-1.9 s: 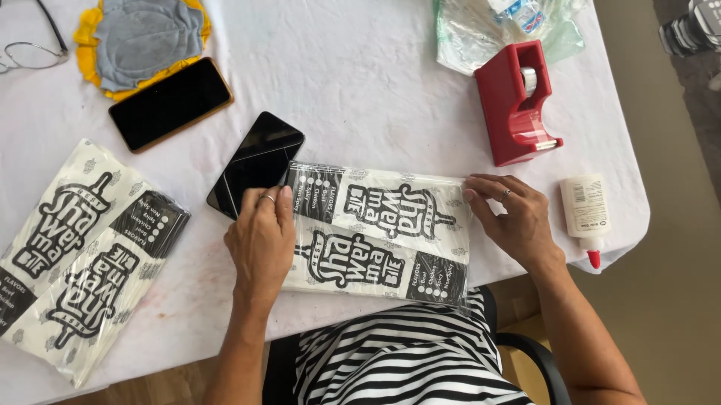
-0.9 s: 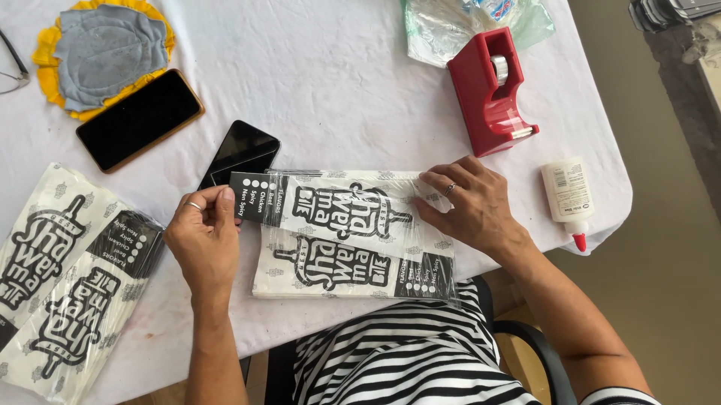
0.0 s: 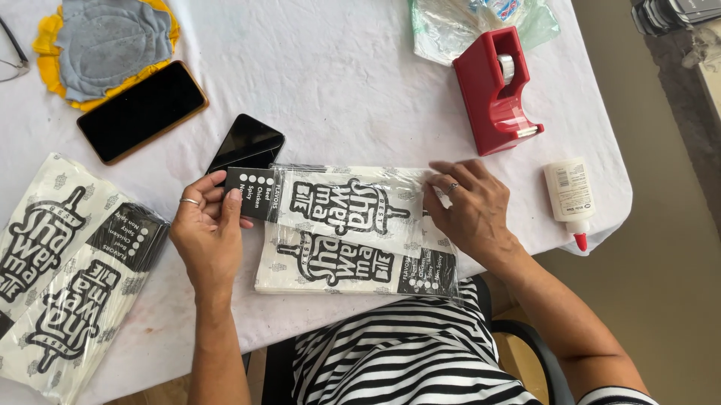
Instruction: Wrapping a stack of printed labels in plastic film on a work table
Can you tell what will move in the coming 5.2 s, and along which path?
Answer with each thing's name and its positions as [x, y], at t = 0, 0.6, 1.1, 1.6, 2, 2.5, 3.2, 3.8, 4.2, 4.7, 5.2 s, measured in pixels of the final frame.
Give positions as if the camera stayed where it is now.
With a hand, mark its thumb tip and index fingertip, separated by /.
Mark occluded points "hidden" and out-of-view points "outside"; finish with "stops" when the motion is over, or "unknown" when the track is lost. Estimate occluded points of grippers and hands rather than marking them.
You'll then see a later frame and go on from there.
single black-and-white printed shawarma label: [326, 206] [313, 204] [303, 203] [301, 200] [301, 199] [304, 204] [307, 213] [293, 208] [290, 209] [298, 207] [319, 211]
left hand: [231, 190]/[223, 176] [259, 190]/[255, 186] [284, 199]/[288, 195] [376, 211]/[384, 211] [371, 209]/[398, 192] [213, 179]/[193, 147] [222, 196]/[207, 181] [199, 189]/[184, 173] [225, 193]/[186, 169] [246, 195]/[196, 172] [253, 195]/[214, 175]
right hand: [427, 179]/[429, 183] [409, 191]/[412, 185] [417, 183]/[417, 183] [428, 173]/[425, 172] [430, 171]/[425, 171] [440, 172]/[433, 168] [433, 180]/[430, 171] [404, 188]/[400, 186] [398, 213]/[377, 206] [396, 210]/[382, 196] [399, 211]/[385, 199]

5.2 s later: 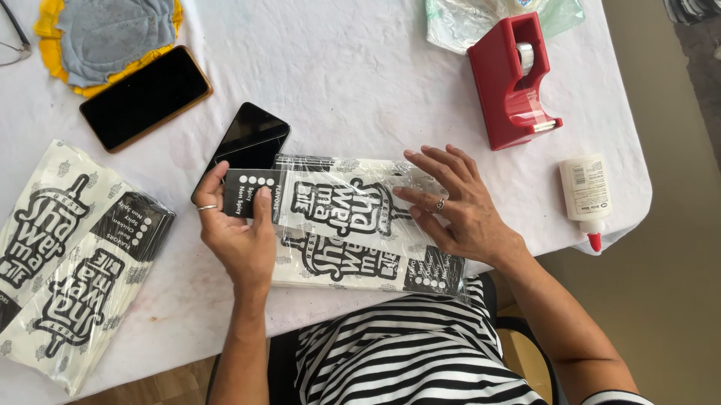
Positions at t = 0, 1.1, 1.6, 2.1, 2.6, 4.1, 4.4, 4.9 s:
single black-and-white printed shawarma label: [327, 205] [341, 210] [349, 212] [348, 209] [347, 210] [346, 201] stops
left hand: [260, 188]/[220, 166] [263, 202]/[248, 173] [286, 207]/[280, 185] [272, 195]/[284, 181] [279, 203]/[286, 177] [295, 187]/[279, 171] [295, 186]/[278, 171] [300, 187]/[282, 165]
right hand: [410, 207]/[396, 195] [435, 201]/[424, 193] [440, 200]/[428, 192] [441, 202]/[430, 194] [445, 198]/[434, 190] [455, 191]/[444, 184] [454, 191]/[443, 183] [458, 188]/[446, 180]

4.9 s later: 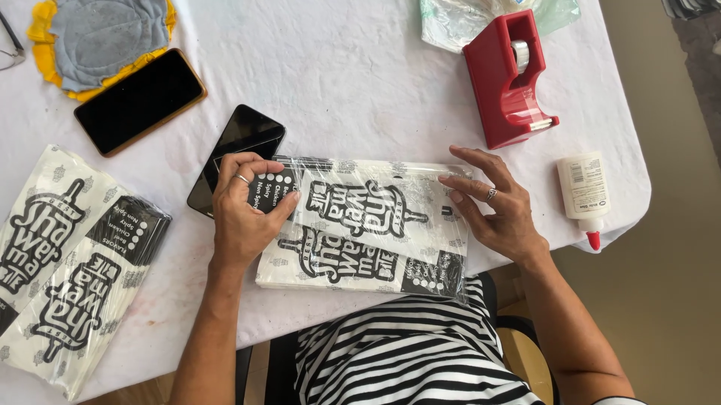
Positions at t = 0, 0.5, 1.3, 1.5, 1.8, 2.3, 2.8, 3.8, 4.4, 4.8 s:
single black-and-white printed shawarma label: [342, 206] [345, 207] [346, 207] [347, 206] [346, 204] [346, 201] [346, 211] [346, 202] [351, 203] [365, 206]
left hand: [296, 191]/[277, 169] [288, 189]/[272, 170] [286, 199]/[276, 164] [288, 198]/[277, 164] [293, 193]/[277, 164] [282, 201]/[278, 164] [285, 196]/[281, 163] [282, 189]/[262, 169] [295, 205]/[281, 195] [312, 206]/[294, 198]
right hand: [455, 189]/[442, 182] [446, 199]/[454, 192] [446, 214]/[454, 221] [450, 213]/[455, 223] [455, 210]/[460, 213] [437, 222]/[430, 204] [436, 223]/[430, 204] [453, 211]/[445, 197] [440, 220]/[433, 205] [451, 212]/[445, 199]

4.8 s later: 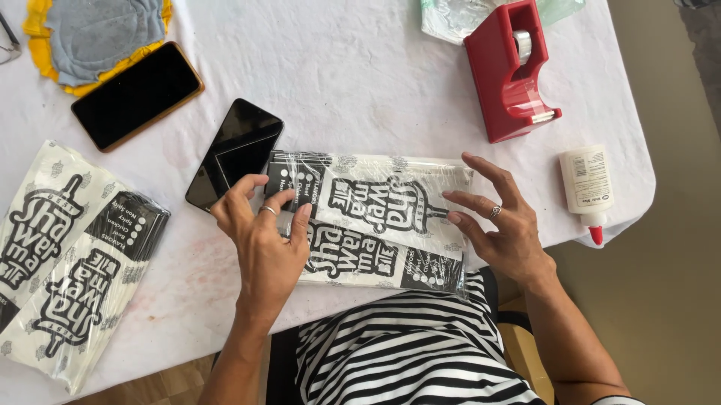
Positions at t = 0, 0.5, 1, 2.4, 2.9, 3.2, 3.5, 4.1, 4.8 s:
stack of printed labels in clear plastic sleeve: [366, 220] [366, 220] [366, 220] [369, 213] [369, 207] stops
left hand: [310, 203]/[291, 195] [324, 200]/[291, 183] [288, 198]/[271, 172] [365, 234]/[362, 225] [367, 230]/[364, 210] [366, 232]/[366, 208] [367, 230]/[366, 206] [369, 229]/[367, 203] [388, 220]/[386, 186]
right hand: [450, 209]/[444, 195] [469, 194]/[464, 185] [439, 231]/[441, 199] [430, 222]/[432, 224] [432, 217]/[428, 217] [429, 212]/[425, 209] [427, 217]/[420, 216] [427, 211]/[415, 209] [425, 252]/[430, 210]

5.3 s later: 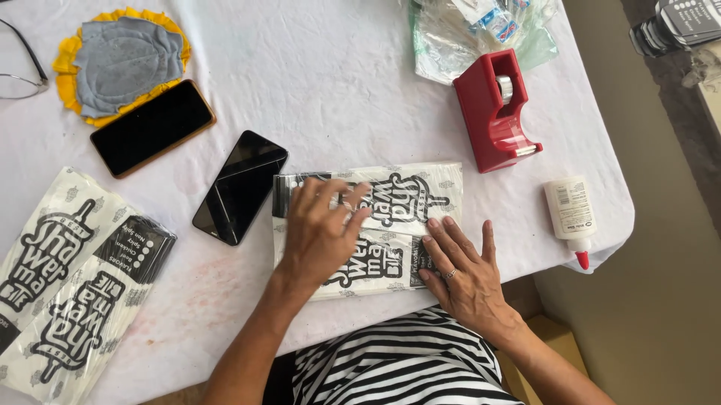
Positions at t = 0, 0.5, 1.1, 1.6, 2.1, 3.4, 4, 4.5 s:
stack of printed labels in clear plastic sleeve: [367, 232] [367, 232] [367, 232] [376, 247] [394, 270] [463, 287] [473, 272] [417, 184]
left hand: [374, 212]/[372, 189] [387, 215]/[399, 176] [340, 190]/[348, 150] [329, 215]/[321, 187] [335, 333]/[332, 292] [453, 307]/[430, 245] [488, 310]/[446, 189] [404, 167]/[377, 144]
right hand: [419, 269]/[422, 236] [411, 248]/[419, 190] [387, 242]/[414, 173] [406, 252]/[417, 183] [364, 356]/[350, 333] [425, 365]/[464, 263] [500, 251]/[508, 241] [416, 231]/[439, 176]

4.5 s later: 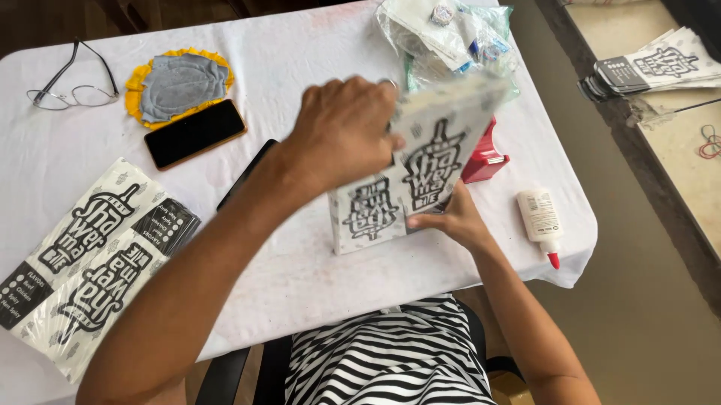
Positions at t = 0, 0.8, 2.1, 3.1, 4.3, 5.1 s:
stack of printed labels in clear plastic sleeve: [408, 169] [382, 155] [405, 130] [431, 130] [451, 151] [453, 160]
left hand: [398, 146]/[378, 128] [378, 107]/[350, 92] [385, 97]/[389, 78] [426, 141]/[442, 91] [478, 177]/[447, 130] [474, 188]/[468, 128]
right hand: [408, 220]/[427, 176] [399, 209]/[420, 164] [465, 75]/[507, 39] [483, 136]/[522, 112] [495, 149]/[508, 154] [516, 154]/[514, 160]

